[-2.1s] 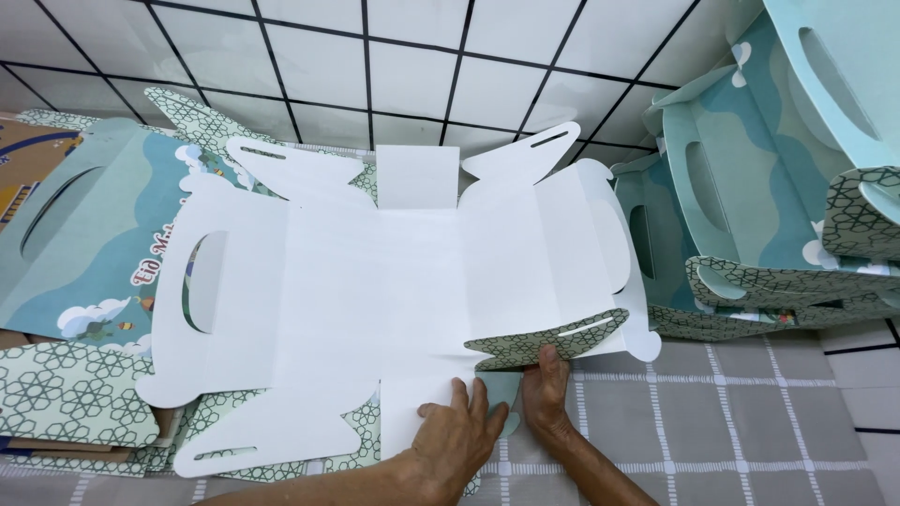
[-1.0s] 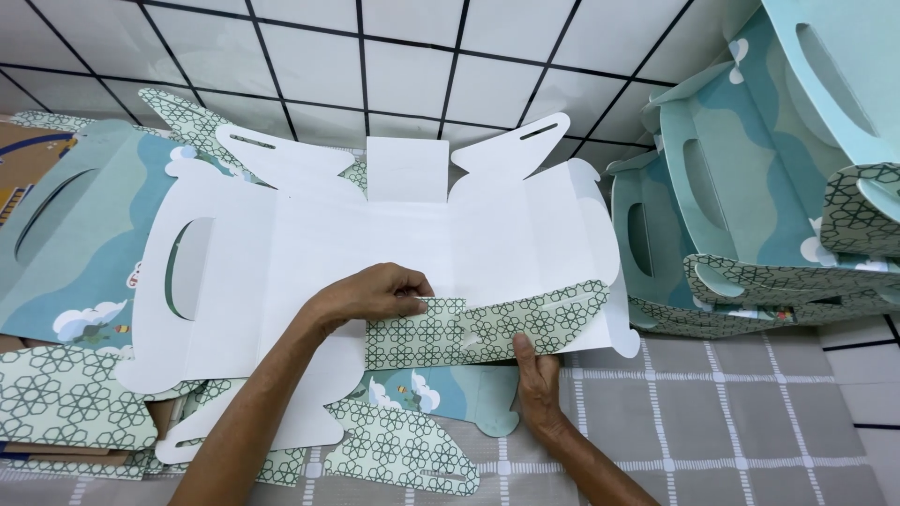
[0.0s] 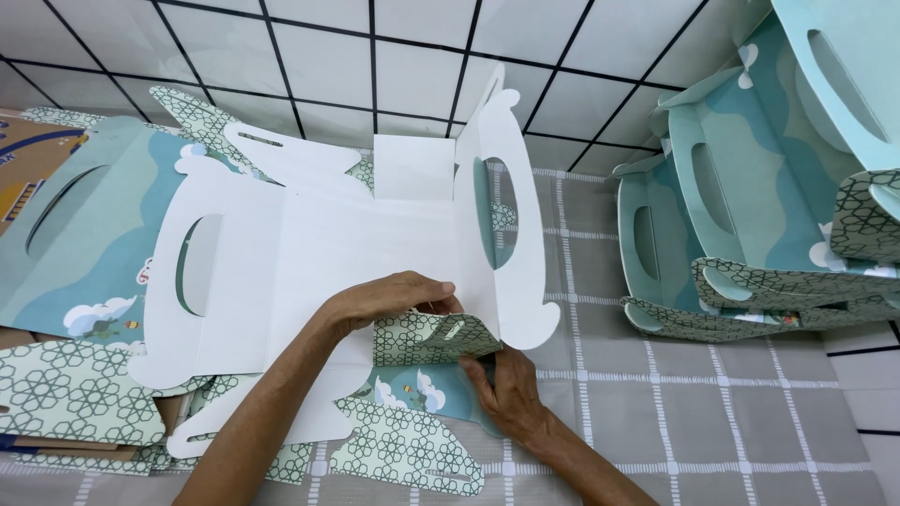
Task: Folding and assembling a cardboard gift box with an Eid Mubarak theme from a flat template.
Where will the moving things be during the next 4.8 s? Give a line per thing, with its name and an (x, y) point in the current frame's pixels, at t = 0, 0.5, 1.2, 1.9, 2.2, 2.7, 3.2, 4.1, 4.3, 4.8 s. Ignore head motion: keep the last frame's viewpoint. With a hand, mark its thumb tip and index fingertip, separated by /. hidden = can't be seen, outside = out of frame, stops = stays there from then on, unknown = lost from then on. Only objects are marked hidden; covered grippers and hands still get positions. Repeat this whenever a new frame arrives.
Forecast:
left hand: (456, 285)/(459, 326) (454, 277)/(471, 315) (452, 301)/(470, 325) (455, 354)/(461, 351) (425, 293)/(477, 291) (436, 300)/(444, 301) (445, 283)/(437, 238) (408, 206)/(384, 159) (386, 194)/(357, 149) (384, 198)/(377, 196)
right hand: (466, 365)/(480, 338) (499, 347)/(481, 345) (473, 372)/(501, 330) (470, 371)/(488, 322) (475, 365)/(484, 323) (477, 357)/(476, 334) (477, 358)/(477, 334) (478, 360)/(476, 330) (478, 361)/(475, 332) (480, 353)/(475, 325)

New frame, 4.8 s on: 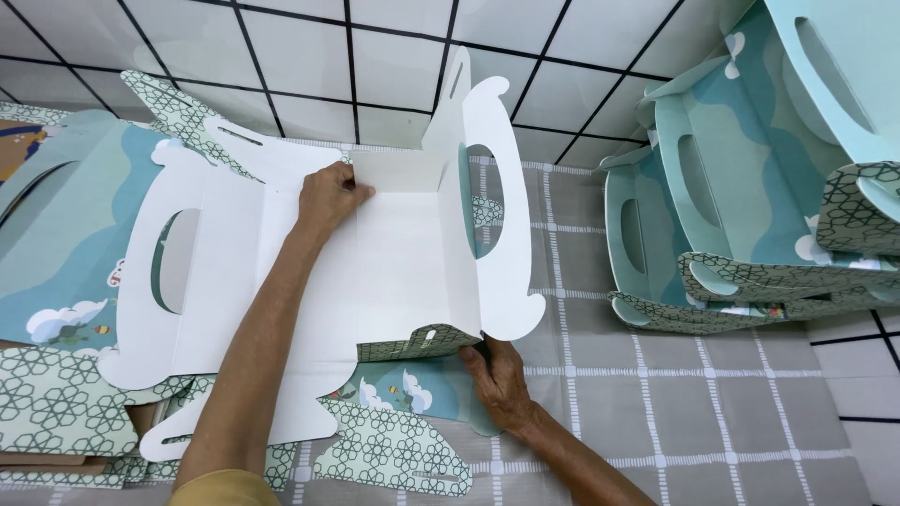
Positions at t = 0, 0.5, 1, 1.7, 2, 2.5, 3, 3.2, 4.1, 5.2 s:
white and teal cardboard gift box template: (398, 270) (400, 262) (412, 248) (430, 228) (439, 221) (436, 221) (439, 220) (442, 223) (445, 220) (442, 210)
left hand: (368, 191)/(361, 189) (353, 194)/(336, 200) (346, 195)/(333, 195) (336, 249)/(344, 224) (359, 246)/(356, 219) (298, 183)/(303, 155) (322, 199)/(343, 166) (331, 195)/(367, 186) (340, 138)/(336, 148) (337, 144)/(343, 148)
right hand: (465, 349)/(461, 320) (508, 325)/(530, 293) (432, 365)/(503, 298) (502, 246)/(529, 223) (525, 221)/(540, 209) (520, 233)/(572, 209) (414, 250)/(430, 213) (366, 224)/(394, 195) (389, 211)/(374, 220) (394, 208)/(386, 221)

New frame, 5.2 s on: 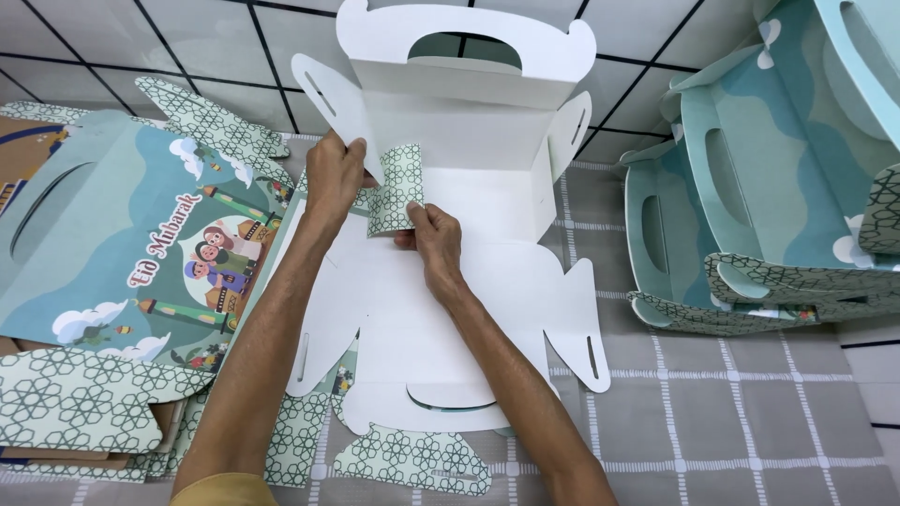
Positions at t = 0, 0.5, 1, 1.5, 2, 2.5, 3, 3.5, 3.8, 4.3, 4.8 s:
left hand: (354, 142)/(360, 146) (358, 144)/(363, 148) (366, 145)/(363, 144) (373, 155)/(364, 145) (408, 196)/(384, 144) (381, 224)/(375, 197) (386, 216)/(378, 206) (386, 219)/(380, 213) (375, 209)/(373, 213) stops
right hand: (412, 206)/(404, 219) (408, 210)/(402, 225) (408, 210)/(401, 229) (411, 209)/(404, 228) (417, 186)/(452, 162) (390, 154)/(408, 149) (346, 159)/(398, 154) (335, 146)/(365, 145) (391, 155)/(400, 164) (428, 155)/(431, 165) (422, 161)/(424, 171)

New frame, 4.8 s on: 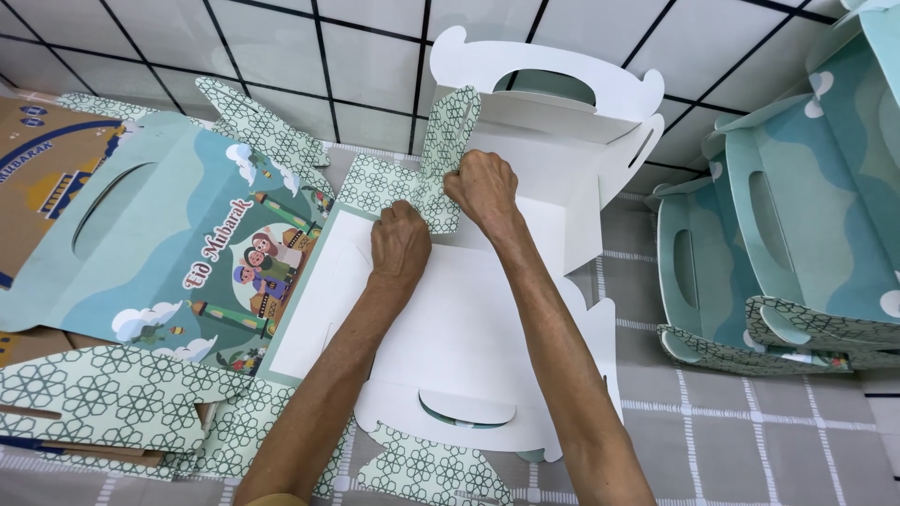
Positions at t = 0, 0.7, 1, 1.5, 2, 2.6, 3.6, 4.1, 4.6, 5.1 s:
white and teal cardboard gift box template: (491, 236) (490, 234) (492, 234) (506, 244) (508, 245) (492, 271) stops
left hand: (408, 217)/(410, 227) (412, 210)/(409, 185) (410, 220)/(405, 187) (435, 220)/(429, 192) (455, 219)/(426, 138) (437, 214)/(374, 117) (429, 191)/(354, 104) (464, 221)/(369, 104) (466, 211)/(370, 124) (463, 204)/(365, 128)
right hand: (465, 181)/(466, 190) (458, 172)/(460, 176) (454, 178)/(457, 180) (471, 208)/(481, 219) (483, 236)/(481, 184) (463, 268)/(448, 221) (447, 298)/(445, 247) (438, 297)/(434, 251) (430, 293)/(426, 251) (434, 287)/(432, 240)

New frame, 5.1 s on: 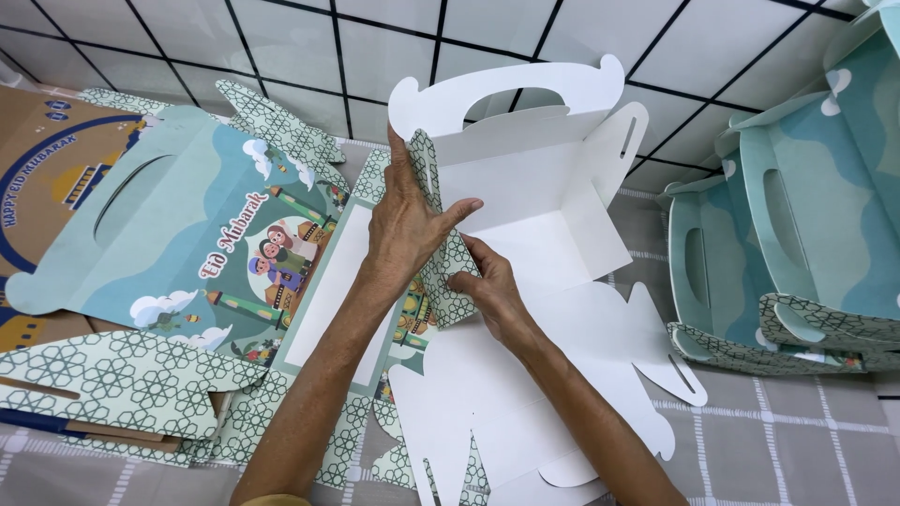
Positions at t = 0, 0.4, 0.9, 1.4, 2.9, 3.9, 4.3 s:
white and teal cardboard gift box template: (505, 264) (503, 267) (501, 273) (504, 272) (507, 286) stops
left hand: (478, 200)/(382, 125) (479, 204)/(382, 126) (483, 215)/(393, 131) (468, 196)/(369, 123) (443, 202)/(419, 135) (468, 230)/(432, 147) (426, 248)/(435, 155)
right hand: (447, 283)/(445, 236) (427, 285)/(425, 236) (449, 257)/(440, 241) (427, 290)/(426, 241) (443, 278)/(439, 246) (435, 279)/(430, 259) (656, 232)/(716, 197)

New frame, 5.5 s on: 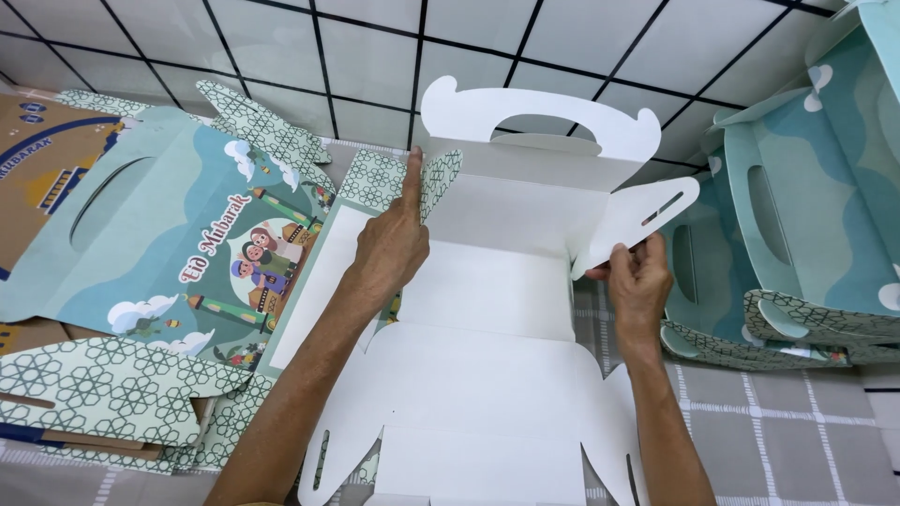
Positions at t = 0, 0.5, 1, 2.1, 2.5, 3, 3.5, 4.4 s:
left hand: (414, 234)/(412, 157) (449, 211)/(411, 163) (412, 204)/(404, 158) (581, 335)/(569, 265) (594, 328)/(577, 259) (590, 322)/(570, 253) (456, 282)/(439, 276) (377, 237)/(367, 263)
right hand: (623, 253)/(629, 232) (608, 260)/(606, 255) (607, 262)/(605, 272) (626, 248)/(621, 268) (624, 263)/(626, 287) (614, 256)/(626, 266) (528, 287)/(527, 284) (377, 325)/(382, 327)

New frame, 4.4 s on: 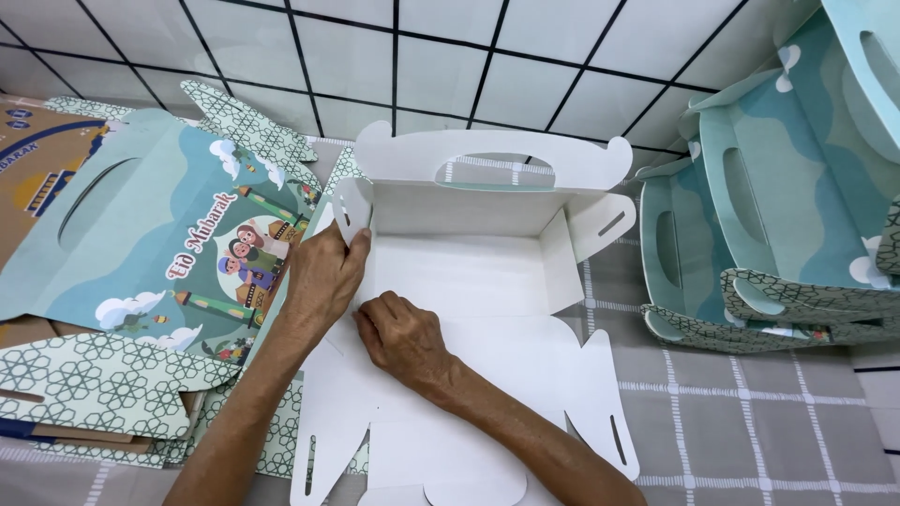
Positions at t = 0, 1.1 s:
right hand: (362, 313)/(367, 315) (375, 284)/(380, 238)

